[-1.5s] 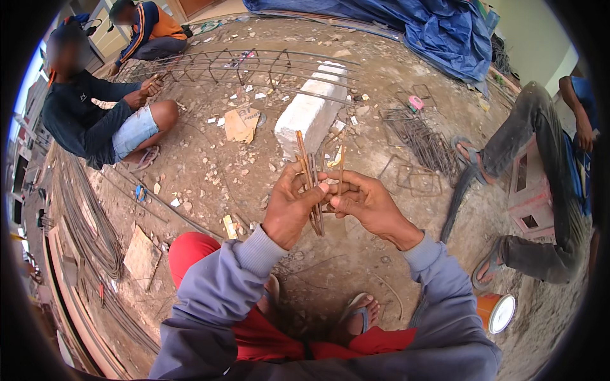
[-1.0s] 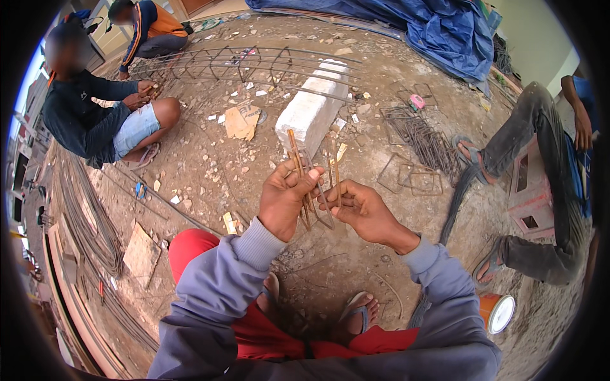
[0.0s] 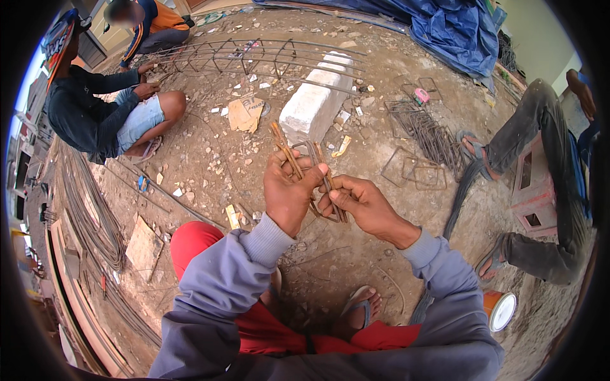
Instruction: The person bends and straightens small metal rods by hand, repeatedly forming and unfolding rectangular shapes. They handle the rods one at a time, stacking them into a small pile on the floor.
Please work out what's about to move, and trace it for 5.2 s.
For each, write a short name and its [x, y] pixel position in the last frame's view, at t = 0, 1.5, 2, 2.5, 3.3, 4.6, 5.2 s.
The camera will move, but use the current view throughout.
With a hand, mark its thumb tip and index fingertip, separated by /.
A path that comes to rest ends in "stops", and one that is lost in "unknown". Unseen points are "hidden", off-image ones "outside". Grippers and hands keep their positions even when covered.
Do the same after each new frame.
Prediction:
bundle of rectangular rebar stirrups: [325, 183] [333, 189] [348, 181] [371, 163] [360, 169] [361, 187] [361, 182]
rusty rectangular rebar stirrup: [294, 166] [313, 175] [310, 176] [299, 174] [307, 184] stops
left hand: [322, 166]/[299, 154] [333, 175]/[324, 161] [321, 169]/[320, 166] [299, 156]/[301, 153] [317, 163]/[313, 158] [323, 170]/[315, 162] [318, 167]/[313, 162]
right hand: [333, 191]/[323, 194] [330, 197]/[330, 167] [359, 176]/[350, 163] [389, 153]/[386, 159] [377, 161]/[370, 160] [379, 160]/[361, 174] [383, 156]/[363, 167]

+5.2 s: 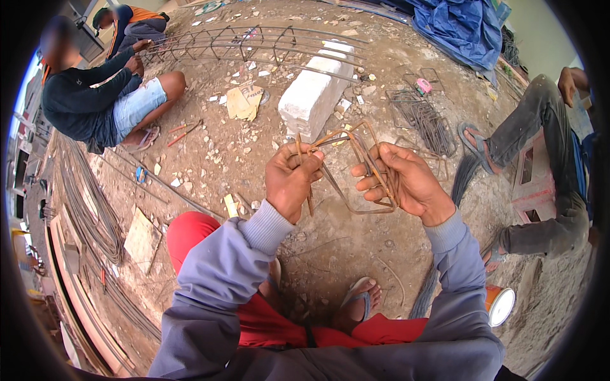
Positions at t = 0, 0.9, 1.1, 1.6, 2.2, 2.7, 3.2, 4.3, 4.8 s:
bundle of rectangular rebar stirrups: [363, 171] [399, 159] [385, 170] [403, 154] [363, 183] [337, 192] [334, 184] [357, 171] [376, 156]
rusty rectangular rebar stirrup: [305, 174] [292, 161] [256, 143] [348, 172] [320, 201] [315, 192] [311, 192] [315, 195] [314, 186]
left hand: [319, 155]/[313, 150] [302, 144]/[294, 141] [280, 136]/[271, 136] [343, 178]/[339, 169] [347, 173]/[326, 153] [337, 170]/[312, 152] [328, 160]/[302, 148] [311, 154]/[300, 150] [299, 146]/[303, 147]
right hand: [386, 145]/[366, 156] [404, 138]/[394, 146] [402, 145]/[390, 153] [417, 128]/[414, 125] [361, 171]/[354, 167] [341, 187]/[330, 173] [344, 181]/[335, 159] [366, 167]/[358, 175] [391, 150]/[379, 154]

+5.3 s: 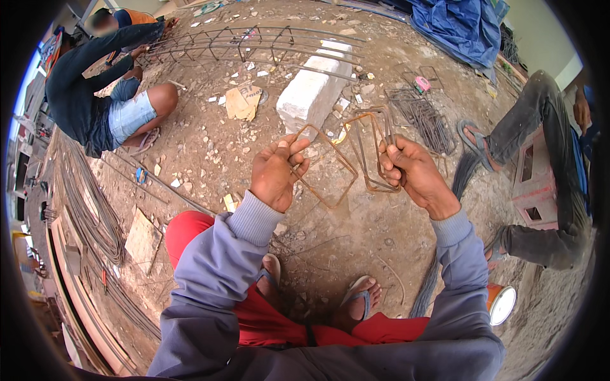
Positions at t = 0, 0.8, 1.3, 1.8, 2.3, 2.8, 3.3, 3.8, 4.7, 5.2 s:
bundle of rectangular rebar stirrups: [375, 152] [387, 155] [370, 159] [397, 207] [427, 257] [427, 278] [434, 257] [433, 256] [421, 248] [435, 252]
rusty rectangular rebar stirrup: [323, 167] [320, 141] [357, 163] hidden hidden hidden hidden hidden hidden hidden
grey rectangular rebar stirrup: [401, 154] [401, 154] [401, 154] [401, 154] [401, 154] [402, 150] [390, 202] [390, 212] [409, 245] [398, 238]
left hand: [285, 141]/[295, 138] [342, 172]/[348, 154] [348, 204]/[370, 198] [354, 196]/[361, 185] [394, 172]/[389, 164] [395, 164]/[392, 162] [363, 202]/[361, 207] [370, 228]/[370, 227] [386, 268]/[387, 261] [389, 208]/[389, 208]
right hand: [389, 146]/[380, 151] [397, 137]/[391, 151] [381, 146]/[371, 156] [395, 213]/[393, 222] [424, 259]/[422, 268] [432, 282]/[424, 286] [447, 257]/[440, 258] [449, 252]/[440, 253] [432, 244]/[422, 242] [443, 247]/[434, 248]

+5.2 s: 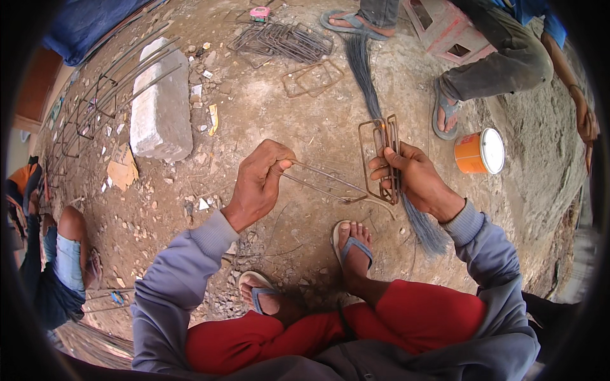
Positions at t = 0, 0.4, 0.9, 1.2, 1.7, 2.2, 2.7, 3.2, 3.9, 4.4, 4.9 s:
bundle of rectangular rebar stirrups: [380, 160] [361, 197] [408, 208] [416, 208] [392, 170] [380, 170] [389, 166] [381, 163] [345, 166] [360, 159] [342, 170]
grey rectangular rebar stirrup: [324, 181] [345, 193] hidden hidden hidden hidden hidden hidden hidden hidden hidden
thin rusty rectangular rebar stirrup: [320, 77] [320, 77] [320, 77] [324, 85] [332, 162] [321, 172] [331, 166] [341, 180] [325, 201] [304, 194] [304, 195]
thin rusty rectangular rebar stirrup: [306, 80] [306, 80] [306, 80] [302, 96] [309, 185] [298, 192] [293, 187] [296, 196] [307, 204] [282, 197] [279, 196]
left hand: [289, 159]/[291, 159] [334, 169]/[337, 159] [322, 94]/[320, 87] [312, 104]/[314, 96] [319, 186]/[319, 182] [307, 191]/[311, 179] [302, 182]/[310, 172] [305, 187]/[311, 176] [335, 196]/[314, 175] [306, 181]/[297, 165] [301, 173]/[298, 165]
right hand: [386, 149]/[377, 156] [358, 202]/[358, 207] [412, 211]/[410, 215] [418, 206]/[415, 209] [398, 167]/[394, 169] [389, 162]/[383, 164] [394, 158]/[391, 161] [380, 157]/[377, 153] [333, 171]/[338, 170] [372, 140]/[360, 149] [346, 162]/[339, 165]

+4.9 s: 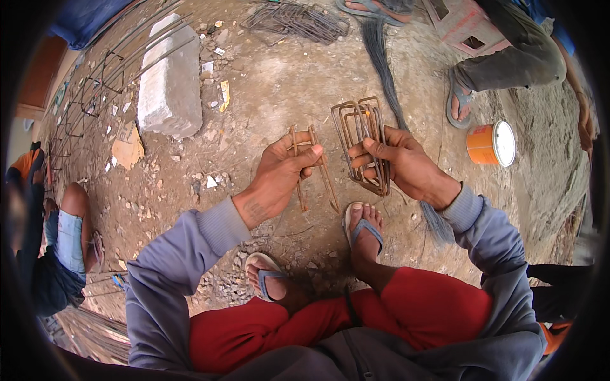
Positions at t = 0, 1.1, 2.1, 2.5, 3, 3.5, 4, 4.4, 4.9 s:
bundle of rectangular rebar stirrups: [362, 146] [346, 149] [347, 153] [350, 154] [367, 151] [371, 149] [360, 147] [350, 147] [355, 139]
thin rusty rectangular rebar stirrup: [324, 169] [325, 171] [330, 155] [330, 157] hidden hidden hidden hidden hidden
thin rusty rectangular rebar stirrup: [297, 169] [285, 173] [289, 168] [292, 167] [290, 171] [259, 147] [291, 151] [317, 151] [321, 133]
left hand: [319, 147]/[315, 140] [292, 155]/[310, 133] [309, 143]/[307, 138] [314, 141]/[310, 136] [285, 129]/[288, 131] [259, 120]/[257, 117] [289, 114]/[288, 109] [319, 121]/[306, 109] [307, 148]/[311, 140]
right hand: [367, 137]/[358, 141] [346, 151]/[342, 145] [346, 149]/[332, 152] [351, 148]/[340, 151] [368, 138]/[365, 144] [369, 138]/[368, 142] [355, 145]/[355, 143] [339, 168]/[341, 147] [351, 149]/[351, 131]

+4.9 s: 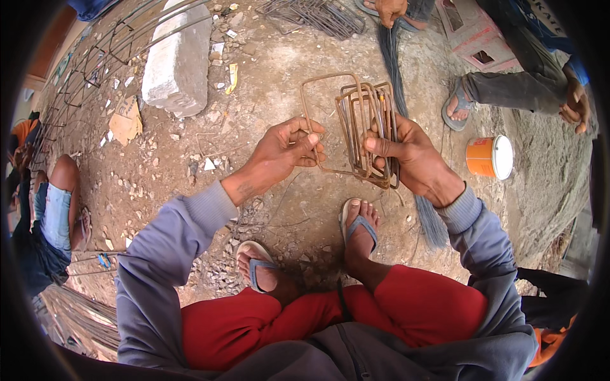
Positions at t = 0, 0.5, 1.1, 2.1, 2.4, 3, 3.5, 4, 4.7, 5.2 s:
bundle of rectangular rebar stirrups: [369, 133] [373, 135] [385, 154] [437, 199] [425, 203] [392, 174] [362, 166] [330, 150] [344, 142] [360, 125]
thin rusty rectangular rebar stirrup: [335, 124] [352, 139] [372, 155] hidden hidden hidden hidden hidden hidden hidden
loose pile of grey rebar stirrups: [333, 19] [333, 19] [333, 19] [328, 35] [312, 58] [303, 79] [306, 94] stops
grey rectangular rebar stirrup: hidden hidden hidden hidden hidden hidden hidden [263, 175] [264, 144] [297, 144]
left hand: [319, 138]/[322, 130] [330, 150]/[335, 145] [358, 158]/[357, 159] [326, 55]/[329, 42] [311, 78]/[314, 65] [329, 73]/[320, 74] [302, 127]/[302, 135] [269, 167]/[265, 164] [271, 158]/[272, 150] [307, 158]/[304, 150]
right hand: [365, 143]/[365, 126] [379, 130]/[374, 125] [395, 148]/[389, 145] [437, 201]/[435, 195] [423, 207]/[421, 200] [391, 179]/[391, 172] [364, 162]/[362, 163] [340, 144]/[340, 144] [350, 141]/[343, 135] [370, 124]/[359, 119]

